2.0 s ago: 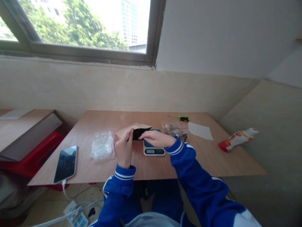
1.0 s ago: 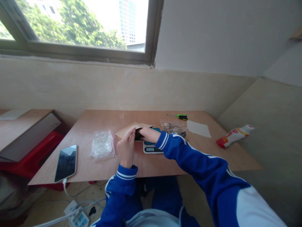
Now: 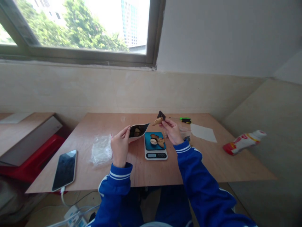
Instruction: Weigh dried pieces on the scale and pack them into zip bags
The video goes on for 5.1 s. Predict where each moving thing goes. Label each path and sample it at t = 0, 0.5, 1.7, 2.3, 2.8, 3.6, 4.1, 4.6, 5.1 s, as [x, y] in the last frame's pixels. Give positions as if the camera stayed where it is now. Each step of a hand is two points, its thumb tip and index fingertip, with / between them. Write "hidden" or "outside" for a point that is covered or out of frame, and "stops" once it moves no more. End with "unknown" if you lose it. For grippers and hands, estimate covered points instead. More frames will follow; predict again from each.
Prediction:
brown paper pouch with red label: [134, 134] [131, 131] [134, 133] [128, 127] stops
clear zip bag: hidden hidden hidden hidden hidden [105, 146] [137, 157] [138, 148] [144, 145]
small brown dried piece: hidden hidden [155, 126] [168, 132] [178, 152] [181, 154] [183, 156] stops
tan dried slices: [158, 121] [158, 139] [160, 142] [160, 142] [160, 142] [160, 142] [160, 142] [161, 142] [158, 131]
left hand: [129, 129]/[131, 127] [123, 126]/[124, 124] [127, 130]/[129, 127] [115, 112]/[119, 114] [107, 132]/[107, 130] [110, 150]/[108, 151] [132, 161]/[133, 162] [132, 144]/[132, 146] [139, 140]/[138, 143]
right hand: [162, 122]/[162, 120] [153, 131]/[152, 131] [151, 124]/[151, 123] [165, 129]/[165, 129] [178, 151]/[178, 151] [173, 152]/[169, 152] [142, 161]/[143, 167] [160, 146]/[160, 137] [158, 135]/[159, 131]

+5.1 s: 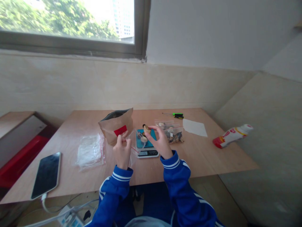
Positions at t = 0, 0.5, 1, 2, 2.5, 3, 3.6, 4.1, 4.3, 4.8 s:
clear zip bag: [133, 144] [131, 142] [131, 144] [131, 144] [129, 146] [129, 146] [126, 147] [120, 149] [120, 151] [139, 177]
small brown dried piece: [173, 154] [173, 154] [173, 154] [173, 154] [173, 154] [173, 154] [172, 154] [159, 138] [149, 140] [150, 142]
tan dried slices: [147, 129] hidden hidden hidden hidden hidden hidden hidden hidden [144, 187]
round white dried slice: [143, 139] [144, 139] [153, 131] hidden hidden hidden hidden hidden hidden [133, 181]
long dark dried piece: [140, 137] [140, 137] [140, 137] [153, 127] [127, 144] [127, 144] [125, 144] [119, 147] [118, 150] [142, 175]
small dark dried piece: [139, 134] [139, 134] [139, 134] [139, 134] [139, 134] [148, 128] [125, 144] [119, 147] [119, 148] [145, 173]
left hand: [128, 140]/[127, 142] [124, 139]/[122, 143] [124, 140]/[123, 144] [122, 140]/[121, 145] [120, 141]/[120, 146] [121, 140]/[120, 145] [117, 141]/[116, 145] [109, 145]/[106, 150] [108, 146]/[104, 152] [136, 152]/[135, 157]
right hand: [147, 133]/[149, 128] [143, 143]/[142, 134] [150, 132]/[152, 126] [155, 129]/[155, 129] [145, 133]/[144, 130] [146, 130]/[147, 125] [171, 155]/[170, 150] [157, 140]/[157, 135] [151, 136]/[151, 132] [152, 172]/[151, 162]

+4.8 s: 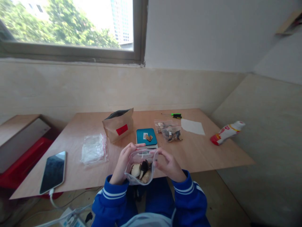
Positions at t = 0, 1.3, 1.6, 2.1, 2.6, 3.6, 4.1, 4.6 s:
clear zip bag: [141, 168] [149, 162] [149, 157] [149, 163] [143, 157] [143, 153] [143, 153] [141, 155]
tan dried slices: [145, 176] [159, 167] [159, 159] [158, 169] [150, 160] hidden hidden hidden
round white dried slice: [135, 170] [140, 160] [140, 154] [139, 161] [136, 155] hidden hidden hidden
long dark dried piece: [143, 168] [150, 158] [150, 158] [150, 158] hidden hidden hidden hidden
left hand: [137, 145]/[137, 151] [131, 150]/[131, 151] [130, 151]/[130, 151] [129, 148]/[128, 151] [129, 150]/[128, 150] [140, 146]/[139, 146] [142, 148]/[141, 148] [139, 149]/[137, 148]
right hand: [152, 163]/[151, 155] [168, 149]/[163, 148] [171, 149]/[167, 151] [169, 149]/[164, 150] [156, 149]/[160, 137] [142, 144]/[142, 145] [146, 141]/[143, 146] [145, 144]/[144, 150]

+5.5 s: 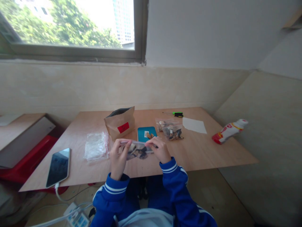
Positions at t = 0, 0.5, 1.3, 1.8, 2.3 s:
clear zip bag: [138, 151] [139, 151] [168, 139] [177, 138] [175, 137]
round white dried slice: hidden [131, 148] [162, 139] [173, 141] [171, 141]
left hand: [131, 143]/[131, 143] [125, 141]/[128, 143] [135, 137]/[142, 137] [120, 140]/[126, 144] [109, 111]/[107, 108]
right hand: [146, 143]/[145, 146] [154, 143]/[151, 147] [178, 134]/[175, 136] [182, 136]/[188, 133] [176, 134]/[182, 134]

